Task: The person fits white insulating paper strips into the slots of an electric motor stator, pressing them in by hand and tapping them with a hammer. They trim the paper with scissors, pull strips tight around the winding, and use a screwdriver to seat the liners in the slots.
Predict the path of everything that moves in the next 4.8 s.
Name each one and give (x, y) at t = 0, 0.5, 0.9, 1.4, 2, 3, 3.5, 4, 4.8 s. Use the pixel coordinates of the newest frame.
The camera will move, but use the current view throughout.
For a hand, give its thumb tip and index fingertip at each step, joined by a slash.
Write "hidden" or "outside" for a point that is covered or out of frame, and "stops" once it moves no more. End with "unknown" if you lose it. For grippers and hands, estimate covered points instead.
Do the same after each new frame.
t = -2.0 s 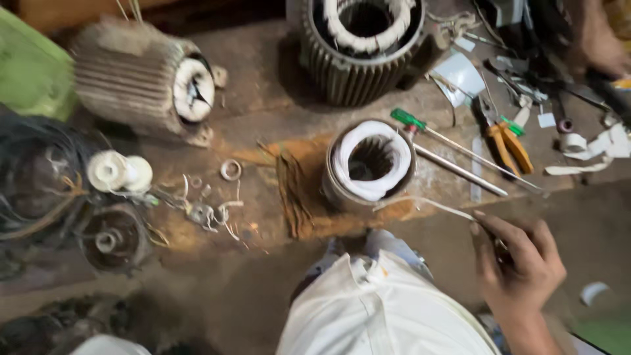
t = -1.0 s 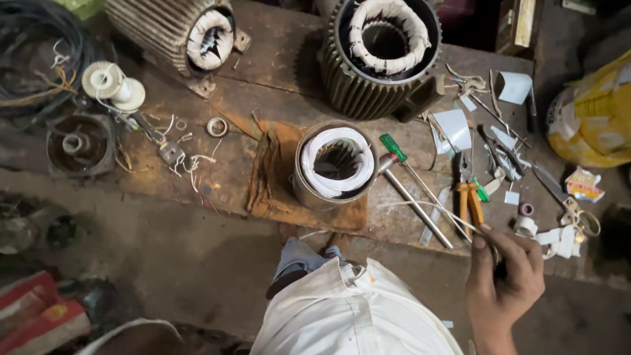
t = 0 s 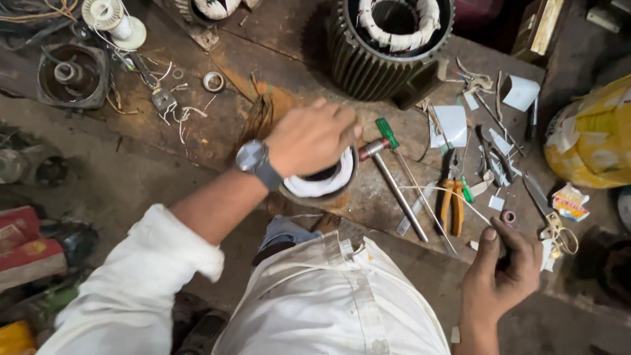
thin bent white lacing needle: (454, 193) (447, 181) (452, 183) (453, 187) (318, 186) (401, 236) (380, 210) (427, 214) (346, 212)
steel cylindrical stator with white windings: (317, 166) (312, 165) (322, 155) (323, 143) stops
left hand: (358, 127)/(346, 120) (349, 124)/(338, 120) (360, 120)/(349, 115) (332, 100)/(330, 75) (272, 180)/(273, 188) (198, 90)/(171, 59) (222, 78)/(217, 69) outside (338, 217)/(340, 204)
right hand: (491, 234)/(494, 229) (485, 218)/(487, 215) (486, 220)/(488, 218) (484, 232)/(486, 227) (362, 210)/(365, 196) (416, 287)/(423, 293) (400, 262)/(406, 254) (433, 261)/(444, 249) (360, 221)/(357, 223)

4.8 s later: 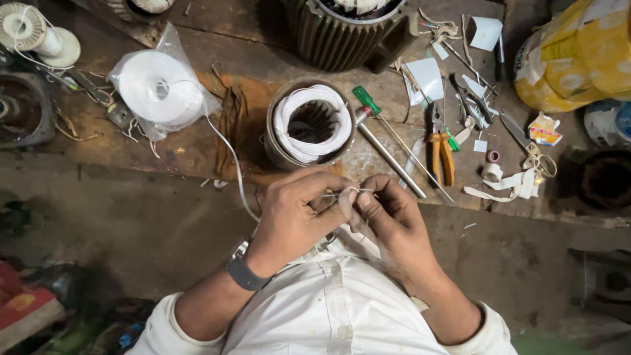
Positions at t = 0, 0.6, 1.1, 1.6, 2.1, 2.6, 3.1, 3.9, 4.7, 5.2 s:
thin bent white lacing needle: (353, 191) (399, 195) (418, 177) (365, 151) (334, 170) (353, 154) (341, 159) hidden hidden hidden
steel cylindrical stator with white windings: (310, 126) (310, 126) (310, 126) (310, 126) (310, 126) (313, 135) (315, 143) (314, 138) (316, 147) (312, 139)
long white binding strip: (240, 177) (285, 186) (267, 179) (255, 140) (237, 133) (233, 128) (232, 136) (232, 116) (233, 119) (231, 113)
left hand: (349, 199)/(347, 186) (358, 183)/(363, 180) (395, 208)/(391, 200) (323, 177)/(314, 153) (314, 177)/(316, 187) (281, 192)/(285, 172) (284, 200)/(290, 181) (281, 180)/(296, 154) (292, 192)/(290, 165) (292, 177)/(289, 152)
right hand: (367, 196)/(363, 199) (393, 209)/(398, 212) (426, 182)/(412, 163) (399, 161)/(400, 147) (364, 185)/(363, 167) (365, 174)/(355, 145) (355, 179)/(343, 146) (359, 184)/(333, 150) (332, 176)/(331, 174) (329, 159)/(328, 160)

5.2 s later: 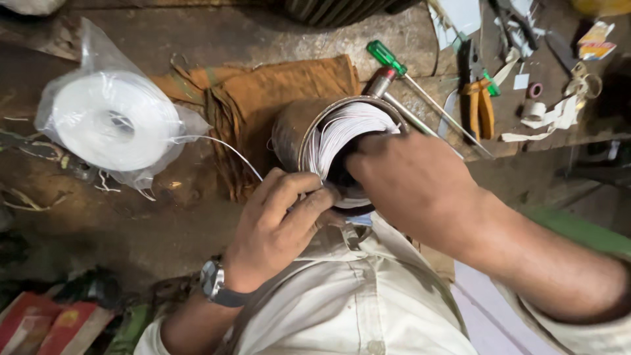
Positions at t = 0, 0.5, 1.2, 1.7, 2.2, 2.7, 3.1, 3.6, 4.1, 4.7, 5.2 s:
thin bent white lacing needle: hidden hidden hidden hidden hidden (392, 156) (382, 127) (392, 124) (378, 194) (499, 249) (497, 107)
steel cylindrical stator with white windings: (343, 150) (335, 138) (337, 134) (336, 120) (326, 113) (346, 141) (343, 142) (345, 136) (348, 148) stops
long white binding strip: (237, 154) (230, 157) (229, 167) (230, 179) (241, 168) (245, 155) (242, 174) (229, 172) (248, 215) (251, 257) (285, 300)
left hand: (337, 212)/(332, 194) (310, 199)/(327, 185) (322, 203)/(329, 194) (349, 206)/(368, 196) (342, 194)/(357, 179) (333, 190)/(334, 182) (331, 178)/(332, 155) (322, 172)/(335, 150) (363, 226)/(367, 226) (528, 310)/(524, 261) outside
right hand: (374, 177)/(372, 177) (355, 156)/(359, 152) (357, 144)/(360, 143) (358, 149)/(353, 140) (358, 142)/(342, 130) (396, 210)/(382, 180) (377, 181)/(369, 168) (365, 194)/(348, 183) (379, 221)/(388, 181) (431, 202)/(410, 187) (441, 173)/(419, 177)

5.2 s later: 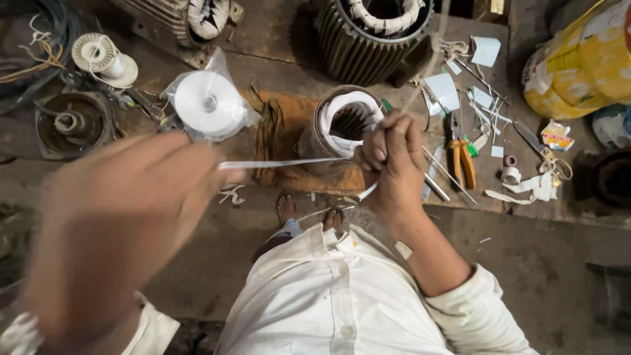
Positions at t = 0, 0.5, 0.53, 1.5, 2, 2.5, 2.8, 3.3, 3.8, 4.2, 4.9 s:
thin bent white lacing needle: (426, 74) (410, 109) (409, 111) (383, 165) (382, 153) (377, 163) (364, 149) (442, 152) (427, 150) (417, 149) (440, 141)
long white binding strip: (286, 163) (466, 211) (465, 209) (290, 158) (267, 164) (265, 153) (259, 148) (248, 152) (247, 158) (235, 156) (243, 156)
left hand: (242, 182)/(223, 184) (354, 186)/(365, 175) (349, 186)/(354, 175) (352, 169)/(338, 178) (331, 186)/(320, 181) (331, 189)/(326, 177) (330, 185)/(321, 169) (327, 174)/(323, 161) (321, 173)/(325, 147) (316, 163)/(317, 142) (320, 171)/(328, 150)
right hand: (401, 121)/(388, 127) outside/(629, 210) outside/(629, 210) (410, 185)/(409, 168) (422, 174)/(417, 148) (396, 180)/(384, 153) (385, 165)/(372, 142) (369, 165)/(371, 168) (358, 150)/(361, 153) (358, 152)/(359, 156) (360, 146)/(360, 149)

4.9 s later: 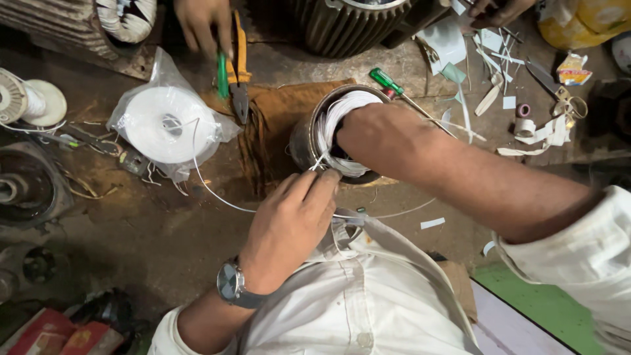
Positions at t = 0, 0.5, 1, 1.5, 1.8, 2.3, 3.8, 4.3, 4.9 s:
thin bent white lacing needle: (458, 128) (447, 117) (430, 115) (415, 115) (402, 114) (384, 205) hidden (365, 109) (350, 152)
steel cylindrical stator with white windings: (345, 134) (345, 134) (341, 130) (349, 133) (359, 142) (366, 162) (359, 137) (349, 136) (349, 136)
long white binding strip: (237, 207) (239, 210) (265, 205) (271, 213) (271, 219) (311, 201) (443, 251) (383, 226) (367, 188)
left hand: (330, 201)/(334, 176) (336, 199)/(343, 177) (339, 177)/(339, 178) (357, 183)/(346, 184) (358, 189)/(344, 183) (363, 234)/(356, 211) (373, 143)/(351, 137) (351, 91)/(345, 100) (347, 97)/(332, 112)
right hand: (364, 145)/(364, 146) (361, 142)/(355, 140) (338, 136)/(340, 134) (345, 154)/(331, 146) (350, 186)/(353, 170) (385, 208)/(382, 207) (565, 295)/(504, 289) (455, 311)/(430, 313) (410, 210)/(398, 196)

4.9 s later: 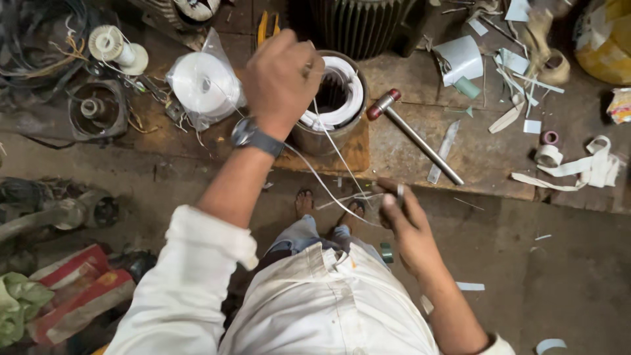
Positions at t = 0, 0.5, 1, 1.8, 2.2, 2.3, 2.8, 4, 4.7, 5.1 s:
thin bent white lacing needle: (318, 108) (291, 132) hidden hidden (279, 186) (265, 183) (278, 161) (303, 164) (281, 148) (262, 138)
long white binding strip: (340, 158) (323, 171) (315, 146) (312, 147) (318, 143) (313, 140) (313, 136) (327, 142) (316, 123) (297, 134)
left hand: (319, 56)/(307, 69) (286, 142)/(280, 141) (308, 183)/(302, 172) (260, 179)/(261, 155) (290, 179)/(293, 168) (282, 173)/(282, 161) (294, 155)/(295, 152) (317, 162)/(307, 153) (285, 121)/(269, 144) (272, 126)/(263, 135)
right hand: (389, 201)/(383, 190) (347, 220)/(340, 197) (373, 179)/(370, 158) (331, 175)/(319, 160) (308, 176)/(306, 153) (305, 183)/(301, 154) (317, 166)/(314, 145) (347, 154)/(340, 129) (373, 98)/(384, 111) (400, 114)/(407, 133)

